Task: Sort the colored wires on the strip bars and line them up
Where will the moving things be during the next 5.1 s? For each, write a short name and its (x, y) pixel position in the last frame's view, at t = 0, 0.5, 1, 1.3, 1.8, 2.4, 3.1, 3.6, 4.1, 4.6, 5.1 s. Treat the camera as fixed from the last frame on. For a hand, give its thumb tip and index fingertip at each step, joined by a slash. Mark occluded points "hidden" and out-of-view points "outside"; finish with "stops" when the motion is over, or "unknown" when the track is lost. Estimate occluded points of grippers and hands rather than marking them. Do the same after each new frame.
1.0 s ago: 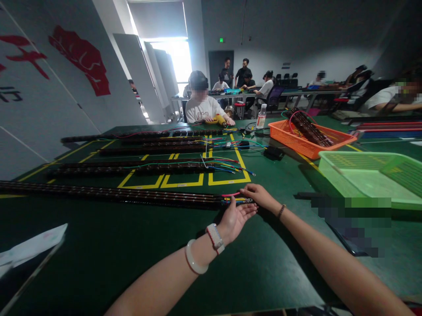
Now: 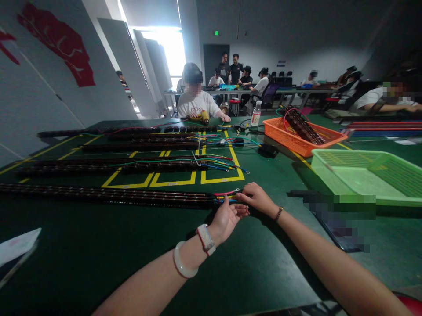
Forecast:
long dark strip bar with red, yellow and blue wires: (111, 195) (106, 195) (111, 195) (113, 195) (109, 195) (104, 197) (102, 198) (100, 199) (95, 201) stops
left hand: (227, 195)/(243, 205) (229, 198)/(241, 205) (228, 197)/(240, 202) (228, 197)/(239, 201) (246, 205)/(249, 215) (250, 209)/(252, 221) (231, 195)/(248, 204) (231, 197)/(235, 200) (230, 196)/(236, 200) (228, 196)/(238, 203) (229, 195)/(240, 200)
right hand: (237, 194)/(245, 200) (234, 190)/(239, 192) (238, 203)/(246, 207) (238, 204)/(245, 204) (237, 200)/(244, 195) (229, 203)/(226, 191) (232, 199)/(236, 200) (233, 203)/(234, 205) (236, 206)/(233, 198) (239, 204)/(242, 206) (235, 198)/(240, 203)

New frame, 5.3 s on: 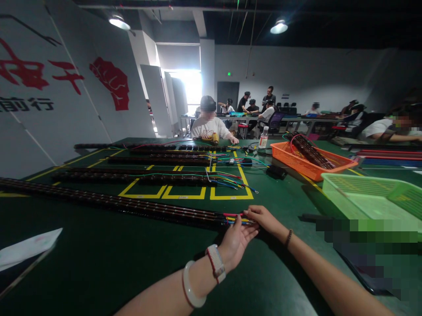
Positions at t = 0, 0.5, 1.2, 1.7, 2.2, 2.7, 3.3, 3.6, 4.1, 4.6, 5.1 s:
left hand: (242, 215)/(250, 218) (240, 214)/(253, 224) (240, 214)/(249, 219) (240, 215)/(252, 223) (244, 220)/(252, 223) (242, 216)/(251, 220) (248, 217)/(259, 229) (264, 229)/(272, 252) (262, 227)/(271, 250) (263, 227)/(271, 250) (250, 217)/(264, 237)
right hand: (244, 212)/(252, 220) (242, 207)/(247, 214) (248, 220)/(258, 225) (246, 215)/(253, 219) (245, 215)/(254, 222) (251, 221)/(261, 234) (249, 220)/(259, 227) (248, 221)/(260, 222) (247, 223)/(249, 212) (239, 224)/(237, 216) (243, 217)/(244, 221)

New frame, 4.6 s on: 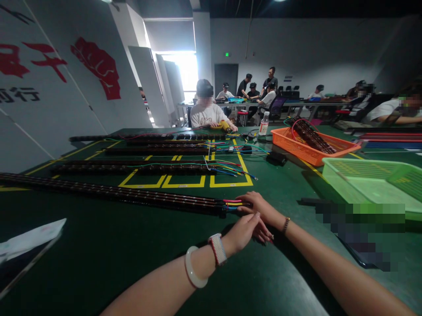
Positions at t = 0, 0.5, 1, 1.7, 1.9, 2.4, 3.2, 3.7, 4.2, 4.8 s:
long dark strip bar with red, yellow and blue wires: (119, 195) (118, 195) (120, 194) (122, 194) (125, 194) (127, 192) (123, 191) (130, 191) stops
left hand: (261, 212)/(269, 232) (248, 202)/(262, 220) (237, 204)/(243, 204) (236, 201)/(246, 205) (235, 200)/(246, 206) (236, 200)/(249, 204) (235, 199)/(249, 208) (235, 200)/(250, 209) (236, 204)/(248, 212) (236, 204)/(248, 212)
right hand: (238, 209)/(236, 202) (242, 203)/(243, 206) (245, 208)/(240, 208) (248, 208)/(247, 205) (247, 210)/(248, 210) (243, 199)/(252, 206) (240, 192)/(246, 199) (246, 207)/(256, 213) (244, 198)/(250, 202) (250, 196)/(257, 206)

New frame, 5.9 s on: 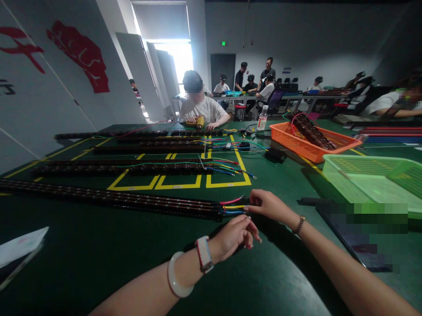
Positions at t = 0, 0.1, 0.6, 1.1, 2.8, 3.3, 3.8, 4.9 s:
long dark strip bar with red, yellow and blue wires: (114, 198) (113, 199) (94, 197) (87, 179) hidden (123, 164) (111, 159) (109, 160)
short dark strip bar with yellow, green and blue wires: (161, 144) (161, 144) (161, 144) (161, 144) (172, 139) (170, 128) (182, 77) (174, 203)
dark strip bar with long green wire and white tie: (124, 169) (124, 169) (124, 169) (124, 169) hidden (135, 158) (127, 156) (127, 156)
left hand: (252, 218)/(255, 229) (256, 222)/(259, 236) (270, 254)/(270, 272) (162, 184)/(163, 178) unknown
right hand: (244, 208)/(251, 206) (243, 204)/(245, 198) (214, 218)/(215, 207) (214, 180)/(217, 166) (201, 140)/(203, 138) (198, 118)/(202, 121) (237, 75)/(239, 89) (248, 194)/(246, 202)

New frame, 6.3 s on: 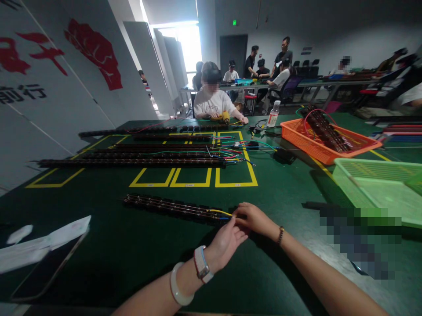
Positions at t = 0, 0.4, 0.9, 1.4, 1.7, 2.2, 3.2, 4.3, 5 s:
left hand: (235, 216)/(246, 217) (231, 208)/(238, 210) (228, 210)/(230, 209) (225, 206)/(236, 209) (225, 206)/(236, 209) (226, 207)/(236, 209) (225, 206)/(237, 205) (226, 207)/(236, 212) (225, 205)/(235, 210)
right hand: (233, 219)/(233, 219) (231, 213)/(234, 216) (233, 221)/(225, 214) (242, 220)/(245, 215) (242, 218)/(244, 217) (238, 193)/(239, 192) (240, 192)/(238, 189) (243, 200)/(245, 200) (241, 200)/(244, 199)

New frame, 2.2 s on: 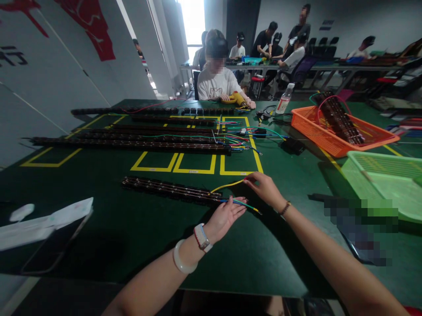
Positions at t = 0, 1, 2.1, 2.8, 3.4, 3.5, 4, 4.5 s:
left hand: (233, 196)/(243, 198) (232, 194)/(243, 194) (233, 195)/(242, 200) (231, 194)/(242, 199) (233, 195)/(243, 197) (234, 195)/(243, 195) (238, 200)/(247, 208) (238, 202)/(248, 208)
right hand: (245, 182)/(246, 181) (247, 181)/(245, 178) (250, 189)/(251, 189) (247, 190)/(250, 189) (250, 210)/(258, 217) (249, 210)/(258, 217) (249, 199)/(255, 202) (245, 193)/(248, 192)

